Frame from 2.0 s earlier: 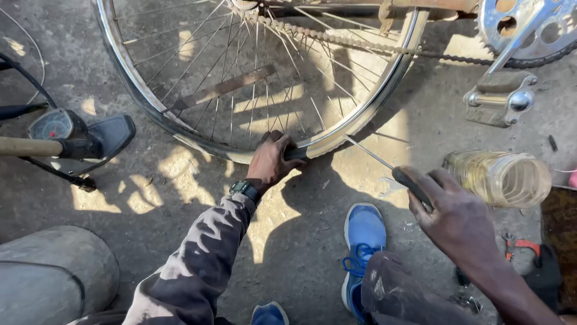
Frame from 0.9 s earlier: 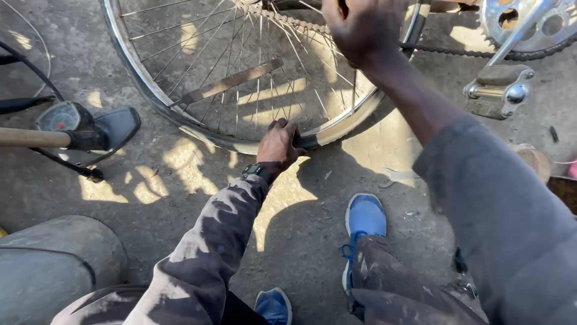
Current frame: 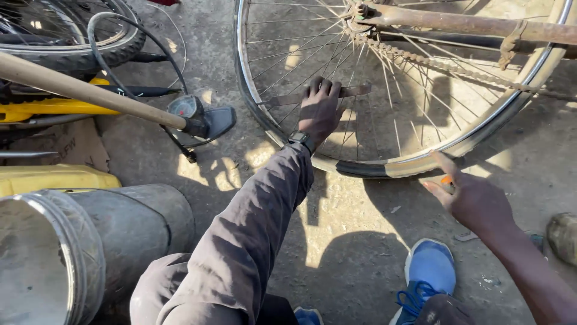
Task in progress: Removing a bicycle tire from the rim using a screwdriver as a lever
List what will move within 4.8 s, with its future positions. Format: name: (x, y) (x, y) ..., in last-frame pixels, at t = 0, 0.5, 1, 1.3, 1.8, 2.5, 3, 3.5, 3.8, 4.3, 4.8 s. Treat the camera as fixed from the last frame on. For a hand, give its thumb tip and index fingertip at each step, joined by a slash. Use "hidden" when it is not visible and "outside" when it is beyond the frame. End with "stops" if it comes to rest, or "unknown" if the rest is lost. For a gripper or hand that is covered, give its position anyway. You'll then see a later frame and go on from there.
screwdriver with black and orange handle: (448, 184) (443, 199) (446, 200) (439, 190) (503, 223) (467, 219) (460, 189) (450, 104) (353, 145) (496, 208) (518, 233)
flat rusty metal bar: (316, 96) (196, 53) (332, 140) (394, 201) (364, 213) stops
rusty bicycle's spoked rear wheel with tire: (370, 29) (369, 25) (366, 32) (362, 31) (366, 30) (362, 35) (357, 46) (360, 42) (368, 37) (367, 20) (371, 5)
left hand: (346, 109)/(342, 88) (182, 30)/(190, 30) (358, 152)/(359, 140) (403, 215)/(407, 202) (387, 183)/(387, 159) (375, 183)/(380, 159) (372, 173)/(375, 165) (365, 171)/(371, 159) (384, 174)/(362, 174) (395, 176)/(395, 157) (415, 174)/(404, 152)
right hand: (430, 191)/(438, 151) (411, 180)/(417, 161) (401, 187)/(403, 167) (415, 188)/(422, 165) (511, 204)/(523, 197) (473, 253)/(476, 221) (456, 193)/(462, 178) (453, 29)/(460, 46) (318, 148)/(332, 127) (556, 223)/(531, 201) (522, 263)/(537, 236)

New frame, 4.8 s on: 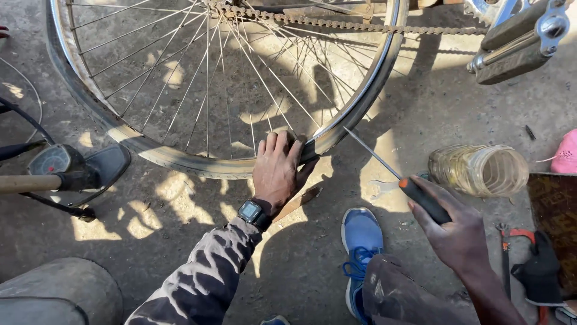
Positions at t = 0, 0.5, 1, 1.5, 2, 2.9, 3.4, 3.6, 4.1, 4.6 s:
screwdriver with black and orange handle: (403, 182) (387, 177) (306, 35) (417, 112) (398, 175) (396, 57) (399, 174) (402, 147) (312, 22) (415, 159)
rusty bicycle's spoked rear wheel with tire: (224, 9) (217, 2) outside (220, 1) outside outside outside outside outside outside
left hand: (316, 158)/(302, 141) (307, 159)/(300, 145) (305, 160)/(293, 143) (310, 164)/(300, 136) (312, 159)/(308, 143) (317, 160)/(304, 139) (317, 159)/(308, 146) (318, 159)/(311, 144) (311, 165)/(297, 146) (331, 160)/(322, 123)
right hand: (412, 207)/(415, 180) (401, 196)/(388, 177) outside (458, 96)/(494, 92) (414, 204)/(421, 186) (419, 24)/(468, 10) (414, 206)/(424, 194) (399, 172)/(420, 154) outside (435, 187)/(458, 179)

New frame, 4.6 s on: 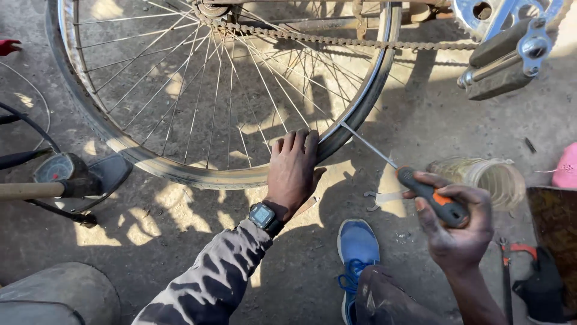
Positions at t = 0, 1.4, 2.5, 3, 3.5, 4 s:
screwdriver with black and orange handle: (402, 172) (398, 155) (295, 65) (382, 198) (380, 205) (389, 191)
rusty bicycle's spoked rear wheel with tire: (216, 14) (220, 20) (223, 4) (212, 7) (218, 65) (214, 13)
left hand: (324, 171)/(315, 135) (322, 167)/(310, 134) (276, 178)/(276, 158) (297, 170)/(297, 158) (301, 172)/(296, 160) (300, 175)/(297, 159)
right hand: (422, 201)/(444, 194) (429, 166)/(460, 163) (283, 22)/outside (404, 221)/(427, 212) (390, 234)/(415, 229) (405, 210)/(419, 202)

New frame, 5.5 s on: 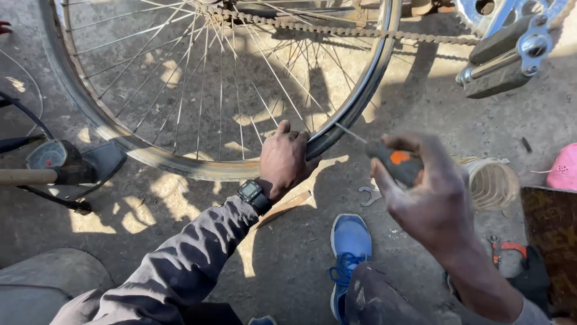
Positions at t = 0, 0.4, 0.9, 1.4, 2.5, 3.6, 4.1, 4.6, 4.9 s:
screwdriver with black and orange handle: (376, 149) (278, 42) (393, 179) (383, 162) (415, 158) (404, 168) (396, 103) (354, 70) (379, 78)
rusty bicycle's spoked rear wheel with tire: (212, 9) (213, 3) (220, 15) (219, 12) (220, 0) outside outside outside outside
left hand: (320, 159)/(304, 146) (316, 160)/(301, 144) (311, 165)/(295, 155) (311, 170)/(293, 157) (315, 165)/(288, 153) (299, 171)/(275, 154) (303, 163)/(275, 158) (287, 172)/(270, 154) (327, 161)/(304, 135)
right hand: (370, 164)/(389, 142) (273, 31)/outside (408, 210)/(426, 199) (389, 180)/(405, 170) (443, 172)/(462, 169) (420, 191)/(428, 183) (376, 94)/(388, 95) (315, 74)/(351, 62) (370, 80)/(383, 63)

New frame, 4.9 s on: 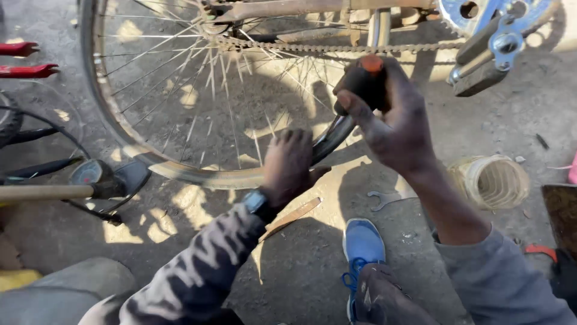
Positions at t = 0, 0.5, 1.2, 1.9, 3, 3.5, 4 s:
screwdriver with black and orange handle: (353, 92) (370, 64) (375, 201) (365, 125) (396, 183) (308, 78) (212, 227)
left hand: (331, 169)/(309, 145) (322, 164)/(309, 154) (312, 172)/(295, 156) (326, 162)/(308, 150) (326, 166)/(304, 153) (319, 163)/(302, 154) (305, 175)/(290, 167)
right hand: (345, 94)/(357, 78) (400, 83)/(396, 59) (383, 222)/(388, 199) (357, 98)/(377, 97) (404, 208)/(417, 191) (300, 76)/(305, 52) (213, 228)/(201, 223)

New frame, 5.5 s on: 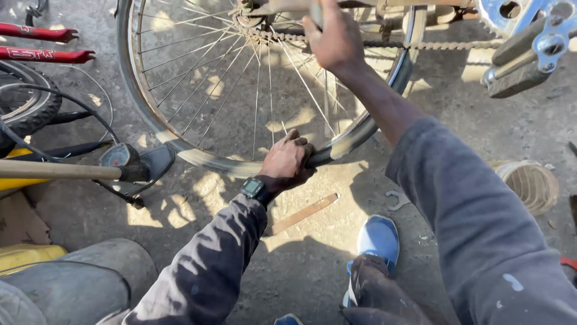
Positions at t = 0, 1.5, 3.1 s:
screwdriver with black and orange handle: (322, 54) (267, 69) (423, 104)
left hand: (313, 167)/(311, 161) (335, 153)/(329, 149) (359, 151)/(352, 132)
right hand: (309, 9)/outside (270, 72)/(264, 38) (406, 104)/(419, 82)

